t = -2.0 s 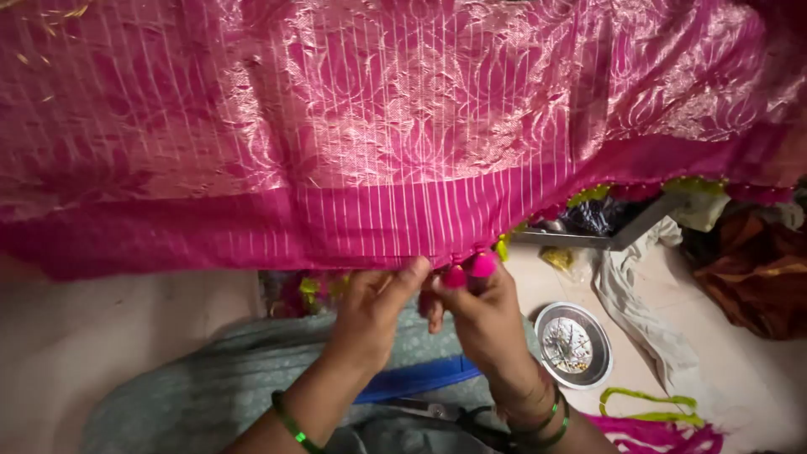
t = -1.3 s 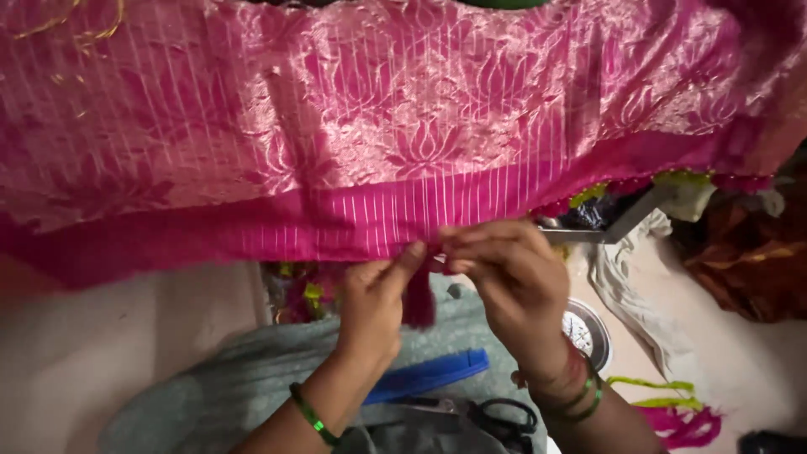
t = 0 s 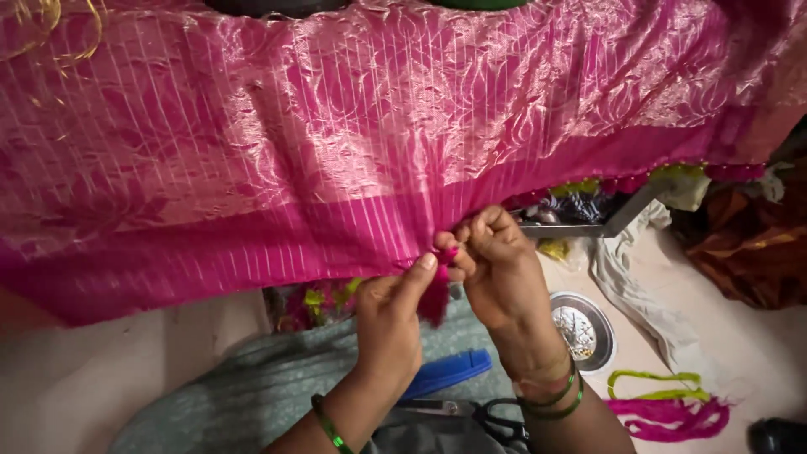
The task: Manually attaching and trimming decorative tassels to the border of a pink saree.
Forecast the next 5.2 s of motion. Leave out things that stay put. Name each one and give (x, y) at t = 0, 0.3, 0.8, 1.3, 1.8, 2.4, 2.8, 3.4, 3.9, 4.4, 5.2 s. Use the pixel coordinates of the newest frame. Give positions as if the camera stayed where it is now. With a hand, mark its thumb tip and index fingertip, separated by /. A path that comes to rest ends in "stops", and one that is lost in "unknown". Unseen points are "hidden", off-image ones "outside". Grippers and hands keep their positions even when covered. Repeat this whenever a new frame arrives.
blue plastic comb: (436, 376) (436, 376) (436, 376) (436, 376) (436, 376) (424, 358) (513, 311) (487, 252) (476, 287) (407, 373) (407, 373)
pink brocade saree: (403, 145) (403, 141) (403, 146) (397, 144) (391, 153) (406, 147) (398, 134) (400, 130) (402, 135) (394, 131) (350, 134)
pink tassel thread bundle: (436, 293) (417, 279) (435, 268) (411, 282) (408, 277) (403, 271) (408, 288) (403, 299) (401, 276) (404, 271) hidden
left hand: (427, 260)/(446, 271) (414, 241)/(437, 249) (418, 280)/(430, 270) (409, 277)/(425, 281) (415, 252)/(418, 245) (406, 242)/(414, 248) (406, 251)/(412, 242) (401, 249)/(398, 255) (401, 247)/(411, 257) (403, 271)/(416, 276) (413, 261)/(423, 257)
right hand: (480, 223)/(478, 228) (485, 208)/(493, 208) (575, 220)/(573, 226) (464, 253)/(435, 258) (430, 271)/(419, 267) (472, 353)/(442, 336) (495, 302)/(495, 323) (497, 257)/(482, 244) (493, 292)/(464, 284) (434, 263)/(428, 248) (448, 244)/(454, 235)

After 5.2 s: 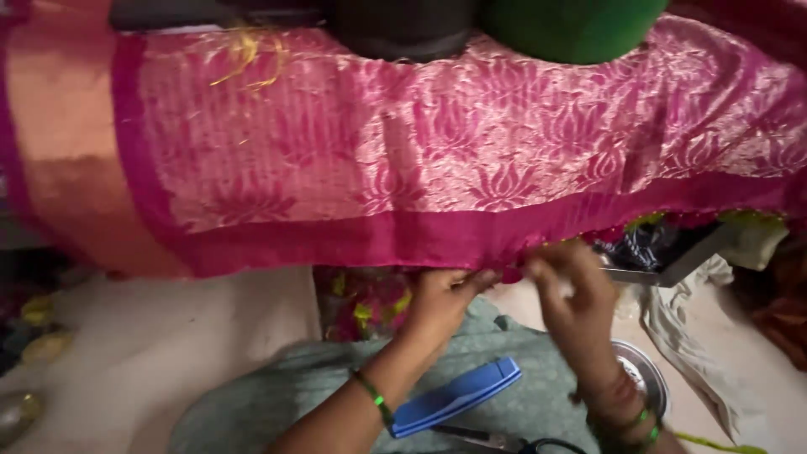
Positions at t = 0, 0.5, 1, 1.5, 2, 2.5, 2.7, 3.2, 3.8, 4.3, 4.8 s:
pink brocade saree: (441, 158) (459, 164) (458, 160) (465, 162) (471, 157) (469, 161) (469, 160) (477, 160) (487, 163) (473, 154) (476, 149)
pink tassel thread bundle: hidden hidden hidden (483, 300) (482, 293) (488, 287) (491, 284) (493, 277) hidden hidden hidden
thin gold thread strand: hidden (268, 54) (270, 52) (497, 284) (491, 295) (484, 307) (497, 329) (546, 343) (521, 286) hidden hidden
left hand: (491, 275)/(497, 273) (495, 273)/(496, 282) (490, 273)/(498, 274) (494, 276)/(499, 296) (474, 268)/(482, 269) (482, 283)/(491, 281) (484, 269)/(496, 274) (486, 262)/(497, 267) (495, 273)/(491, 283) (489, 286)/(478, 302) (479, 281)/(481, 267)
right hand: (533, 261)/(538, 253) (281, 17)/(296, 44) (277, 30)/(290, 45) (503, 279)/(504, 279) (716, 303)/(705, 289) (502, 321)/(481, 280) (535, 342)/(523, 304) (565, 363)/(566, 337) (571, 311)/(558, 289) (495, 281)/(472, 269) (480, 254)/(474, 245)

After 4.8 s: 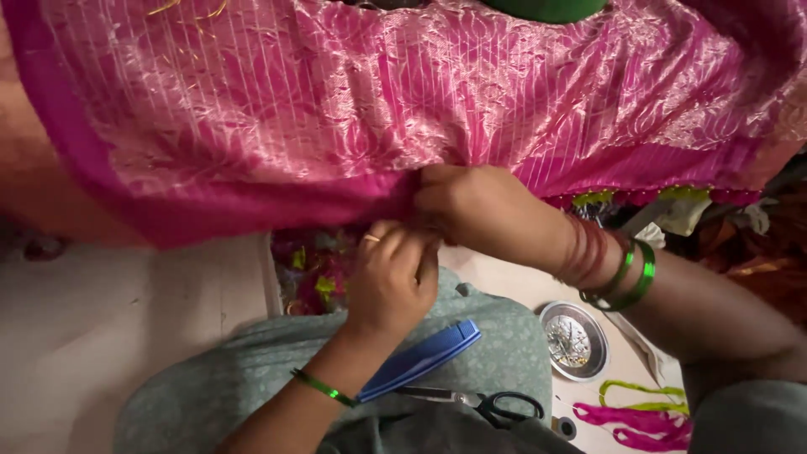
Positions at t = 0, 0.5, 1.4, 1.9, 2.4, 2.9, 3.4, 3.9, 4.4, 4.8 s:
pink brocade saree: (429, 111) (430, 115) (427, 120) (443, 122) (428, 125) (438, 125) stops
pink tassel thread bundle: hidden (433, 244) (430, 245) (427, 248) (424, 252) (434, 249) (442, 241) (445, 250) (448, 260) (441, 250)
thin gold thread strand: hidden hidden hidden hidden (432, 243) (433, 239) (452, 250) (447, 270) (445, 252) (442, 246)
left hand: (433, 247)/(435, 233) (429, 247)/(432, 246) (423, 248)/(426, 244) (434, 251)/(438, 236) (433, 252)/(420, 248) (425, 241)/(415, 237) (445, 249)/(443, 244) (433, 249)/(434, 251) stops
right hand: (434, 221)/(428, 211) (476, 263)/(459, 255) (474, 261)/(457, 254) (445, 232)/(448, 226) (445, 239)/(441, 243) (447, 242)/(445, 246) (465, 257)/(465, 247) (453, 255)/(447, 235) (464, 251)/(459, 242) (451, 250)/(453, 226)

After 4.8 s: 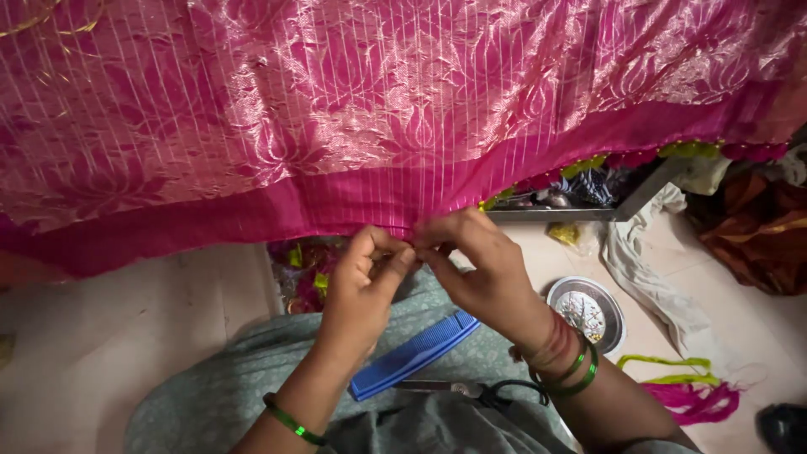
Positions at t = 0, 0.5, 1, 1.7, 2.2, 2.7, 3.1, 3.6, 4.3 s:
pink brocade saree: (403, 116) (400, 118) (405, 122) (396, 113) (407, 117) (405, 113) (400, 116) (400, 122) (420, 136)
pink tassel thread bundle: (415, 252) (419, 248) (421, 249) (424, 245) (427, 243) (413, 274) (420, 268) (428, 261) (422, 250)
thin gold thread strand: (416, 248) (422, 252) (427, 250) (431, 238) (433, 245) (422, 245) (425, 248) (429, 251) (416, 242)
left hand: (412, 251)/(411, 251) (415, 257)/(415, 258) (416, 274)/(421, 267) (406, 244)/(412, 229) (422, 242)/(412, 241) (416, 250)/(411, 249) (416, 253)/(406, 243) (406, 244)/(406, 241) (414, 264)/(410, 266)
right hand: (423, 253)/(422, 228) (439, 254)/(434, 243) (438, 233)/(443, 224) (457, 245)/(451, 233) (463, 266)/(447, 251) (431, 248)/(432, 214) (432, 252)/(424, 233) (458, 244)/(465, 242) (490, 396)/(479, 377)

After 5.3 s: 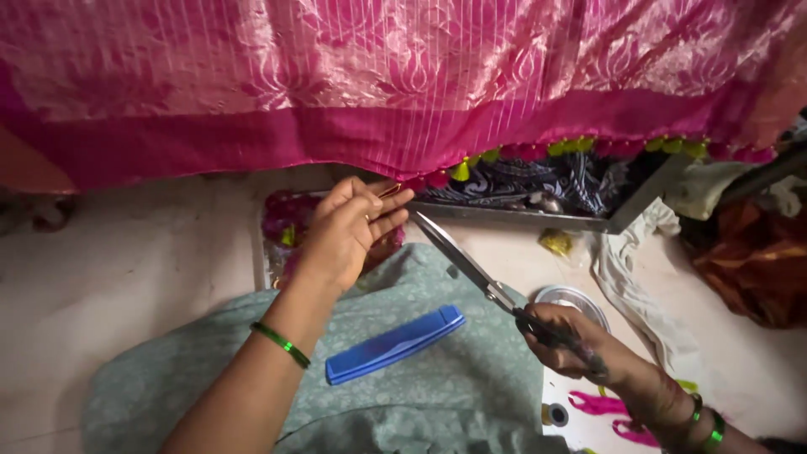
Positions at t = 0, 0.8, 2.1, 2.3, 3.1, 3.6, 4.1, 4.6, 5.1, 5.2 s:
black-handled scissors: (507, 300) (494, 267) (493, 265) (492, 266) (515, 239) (468, 208) (482, 220) (420, 374) stops
pink brocade saree: (397, 82) (398, 71) (400, 70) (398, 72) (399, 80) (386, 70) (366, 77) stops
pink tassel thread bundle: (395, 230) (395, 224) (393, 224) (393, 226) (397, 215) (391, 216) (386, 221) (358, 223) hidden hidden
left hand: (375, 198)/(369, 202) (373, 201)/(369, 202) (374, 203)/(370, 203) (377, 207)/(372, 208) (400, 199)/(409, 201) (394, 204)/(404, 207) (386, 204)/(390, 207) (346, 204)/(362, 203) (330, 237)/(298, 203) (331, 238)/(334, 233)
right hand: (546, 360)/(537, 349) (538, 318)/(523, 309) (535, 308)/(533, 311) (535, 312)/(528, 308) (535, 294)/(538, 246) (490, 268)/(505, 217) (507, 272)/(522, 239) (438, 334)/(419, 316) (408, 253)/(403, 252) (445, 250)/(441, 249)

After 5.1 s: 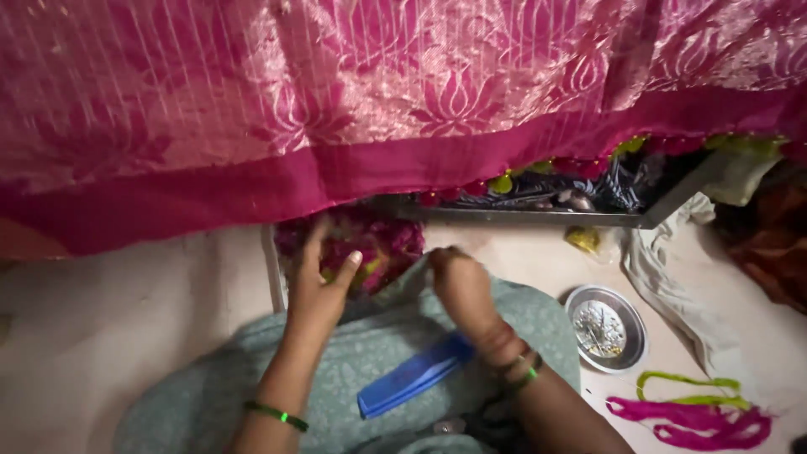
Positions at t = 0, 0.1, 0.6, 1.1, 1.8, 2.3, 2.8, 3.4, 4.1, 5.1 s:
blue plastic comb: (416, 376) (416, 376) (416, 376) (416, 376) (416, 376) (416, 376) (416, 376) (416, 376) (414, 346) (597, 284)
lime green thread skein: (691, 390) (691, 390) (691, 390) (691, 390) (691, 390) (695, 340) (652, 364) (558, 353) (473, 312) (506, 311)
pink thread loop with needle: hidden hidden hidden (484, 308) (484, 308) (484, 308) (381, 334) (246, 368) (239, 370) (239, 370)
left hand: (356, 253)/(318, 216) (358, 255)/(359, 247) (352, 275)/(358, 272) (373, 305)/(375, 303) (376, 318)/(377, 320) (403, 319)/(403, 314) (466, 314)/(470, 310) (278, 398)/(275, 382) (456, 268)/(457, 253) (410, 366)/(415, 368)
right hand: (438, 263)/(433, 262) (480, 259)/(474, 258) (613, 313)/(636, 286) (589, 308)/(597, 318) (596, 370)/(594, 368) (607, 354)/(612, 350) (703, 348)/(709, 351) (451, 353)/(447, 344) (440, 361)/(424, 331) (603, 317)/(607, 318)

